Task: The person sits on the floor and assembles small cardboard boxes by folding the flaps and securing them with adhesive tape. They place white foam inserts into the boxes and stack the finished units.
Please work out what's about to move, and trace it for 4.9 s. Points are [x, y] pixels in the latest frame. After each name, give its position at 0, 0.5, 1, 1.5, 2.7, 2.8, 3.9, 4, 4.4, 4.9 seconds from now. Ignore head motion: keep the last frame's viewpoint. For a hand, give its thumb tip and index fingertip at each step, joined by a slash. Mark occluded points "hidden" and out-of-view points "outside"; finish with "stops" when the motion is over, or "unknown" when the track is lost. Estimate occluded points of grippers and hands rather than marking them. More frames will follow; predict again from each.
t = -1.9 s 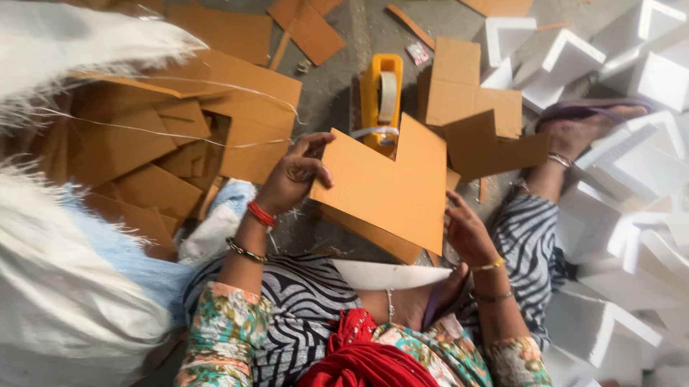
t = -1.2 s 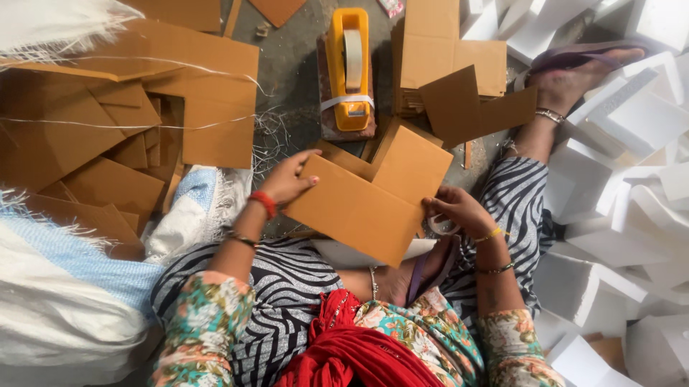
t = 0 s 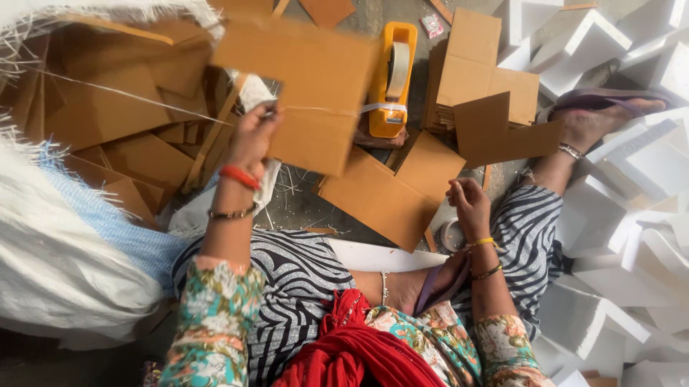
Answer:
L-shaped brown cardboard blank: [312, 88] [406, 209] [412, 198] [394, 193] [394, 215] [394, 215] [394, 215] [394, 215] hidden hidden
L-shaped brown cardboard blank: [102, 99] [102, 99] [102, 99] [102, 99] [388, 121] [385, 133] [390, 190] stops
L-shaped brown cardboard blank: hidden hidden hidden hidden [242, 105] [242, 105] [258, 90] outside [366, 163] [409, 199]
left hand: [279, 112]/[280, 101] [373, 198]/[380, 189] [330, 173]/[319, 146] [336, 166]/[335, 158] [334, 167]/[331, 158] [357, 189]/[350, 176] [219, 81]/[192, 67] [200, 55]/[181, 51] [416, 237]/[418, 227] [381, 211]/[379, 207]
right hand: [455, 182]/[452, 182] [456, 208]/[443, 193] [449, 211]/[448, 199] [428, 204]/[438, 217] [410, 224]/[413, 192] [429, 205]/[443, 187] [464, 181]/[468, 179] [470, 177]/[471, 176] [442, 196]/[444, 178] [460, 159]/[467, 138]

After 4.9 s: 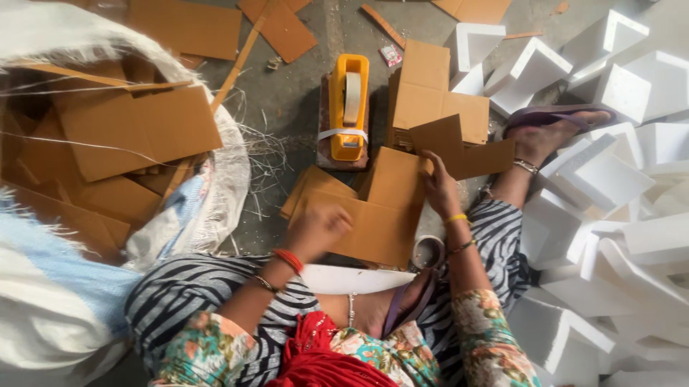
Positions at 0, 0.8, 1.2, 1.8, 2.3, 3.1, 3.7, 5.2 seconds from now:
L-shaped brown cardboard blank: [377, 215] [363, 210] [362, 207] [362, 207] hidden hidden hidden hidden
L-shaped brown cardboard blank: [140, 129] [140, 129] [91, 135] [297, 219] [381, 215] [385, 185] stops
white foam corner insert: [557, 224] [557, 224] [557, 224] [557, 224] [557, 224] [557, 226] [396, 224] [371, 232]
small L-shaped brown cardboard liner: [458, 153] [458, 153] [458, 153] [458, 153] [458, 153] [458, 153] [458, 153] [421, 147]
left hand: [345, 227]/[344, 224] [303, 224]/[291, 209] [258, 177]/[233, 135] [375, 224]/[380, 191] [318, 210]/[297, 168] [317, 208]/[299, 187] [331, 215]/[307, 175] [346, 222]/[352, 182]
right hand: [423, 175]/[428, 154] [387, 229]/[394, 250] [412, 243]/[409, 234] [389, 239]/[387, 216] [416, 180]/[420, 172] [538, 225]/[550, 210] [427, 228]/[430, 204] [437, 139]/[434, 120]

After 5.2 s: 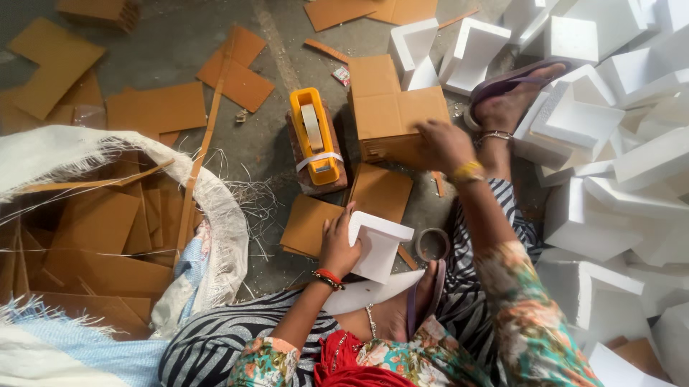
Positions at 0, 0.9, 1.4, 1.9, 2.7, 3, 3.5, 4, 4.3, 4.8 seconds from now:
white foam corner insert: [377, 245] [380, 237] [390, 239] [375, 274] [375, 252] [369, 252] [353, 226] [350, 227] [353, 228] [372, 229]
small L-shaped brown cardboard liner: [407, 151] [303, 241] [298, 249] [310, 258] [326, 198] [329, 197] [355, 256] [365, 253] [362, 264] [370, 245]
left hand: [356, 240]/[351, 201] [361, 239]/[353, 208] [362, 241]/[350, 207] [375, 243]/[371, 213] [358, 241]/[349, 219] [349, 243]/[345, 218] [354, 240]/[347, 208] [350, 238]/[345, 207] [351, 224]/[345, 203] [369, 244]/[346, 203]
right hand: [417, 139]/[409, 123] [346, 310]/[327, 248] [324, 283]/[331, 257] [361, 260]/[351, 257] [343, 229]/[329, 211] [357, 213]/[342, 195] [387, 294]/[359, 278] [383, 290]/[347, 271] [381, 302]/[356, 279] [379, 301]/[352, 253]

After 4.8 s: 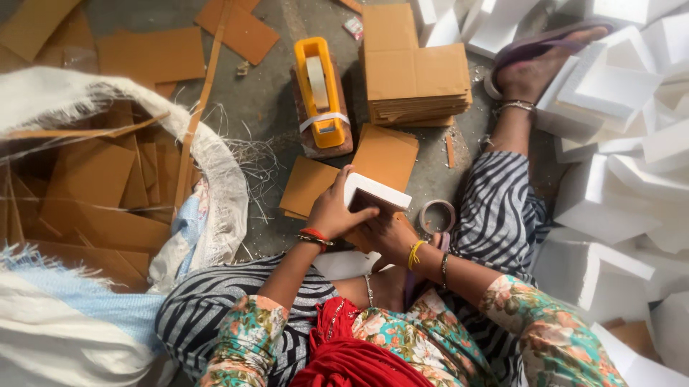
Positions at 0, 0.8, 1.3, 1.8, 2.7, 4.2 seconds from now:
L-shaped brown cardboard blank: [379, 163] [356, 168] [329, 166] [321, 166] [341, 179] [334, 183]
white foam corner insert: [374, 193] [352, 198] [336, 176] [330, 173] [358, 195] [343, 172]
small L-shaped brown cardboard liner: [371, 213] [359, 222] [339, 204] [334, 207] [351, 220] [341, 211]
left hand: [371, 210]/[348, 167] [335, 214]/[324, 164] [310, 189]/[315, 161] [308, 188]/[319, 162] [328, 193]/[341, 182] [335, 179]/[334, 161]
right hand: [378, 268]/[353, 219] [380, 194]/[382, 195] [349, 127]/[343, 132] [348, 180]/[358, 193] [369, 172]/[363, 171] [353, 183]/[357, 190]

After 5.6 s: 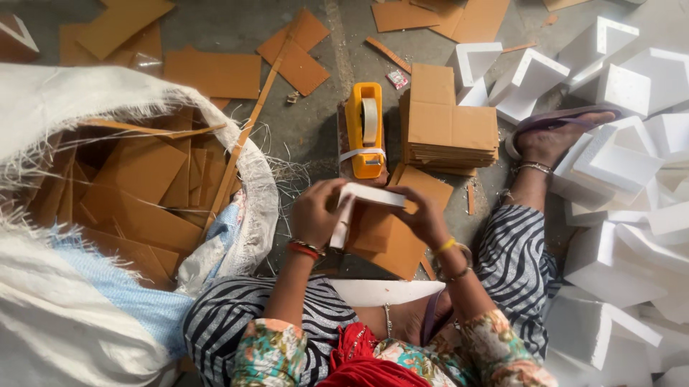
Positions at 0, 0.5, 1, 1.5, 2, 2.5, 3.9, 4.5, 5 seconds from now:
L-shaped brown cardboard blank: [371, 188] [365, 194] [366, 195] [369, 191] [424, 218] [380, 228] [399, 251] [498, 304] hidden
white foam corner insert: [364, 200] [372, 201] [371, 201] [373, 198] [439, 244] [381, 258] [377, 208] hidden hidden
small L-shaped brown cardboard liner: [370, 228] [367, 237] [369, 235] [369, 231] [425, 269] hidden hidden hidden hidden
left hand: [355, 196]/[346, 179] [365, 209]/[370, 189] [358, 211]/[368, 190] [360, 205]/[372, 191] [394, 232]/[398, 212] [359, 210]/[349, 193] [402, 244]/[387, 208] [398, 258]/[407, 230] [379, 231]/[369, 233]
right hand: [387, 209]/[390, 190] [377, 170]/[379, 176] [376, 210]/[388, 185] [375, 180]/[379, 181] [466, 216]/[438, 200] [370, 157]/[370, 156] [412, 188]/[400, 185] [495, 207]/[492, 213] [478, 77]/[479, 70]

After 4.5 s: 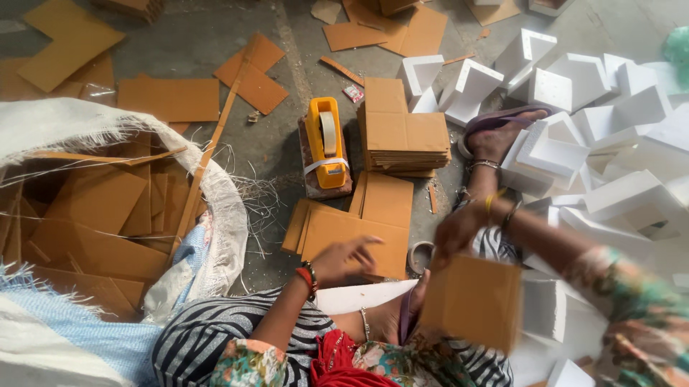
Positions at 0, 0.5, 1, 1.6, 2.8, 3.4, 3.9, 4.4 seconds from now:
white foam corner insert: [420, 82] [420, 80] [426, 18] [391, 241] [366, 244] [371, 245] [374, 244] [365, 263]
small L-shaped brown cardboard liner: [398, 124] [398, 124] [398, 124] [398, 124] [401, 128] [446, 102] [436, 137] [392, 224]
left hand: [371, 267]/[377, 239] [352, 243]/[343, 246] [357, 255]/[345, 241] [327, 253]/[305, 218] [352, 243]/[347, 205] [350, 245]/[347, 206] [352, 247]/[346, 208] [349, 241]/[343, 218]
right hand: [458, 208]/[456, 214] [430, 89]/[430, 82] [435, 81]/[434, 74] [391, 241]/[396, 208] [370, 167]/[371, 129] [435, 149]/[435, 140] [455, 181]/[451, 166] [428, 256]/[418, 239]

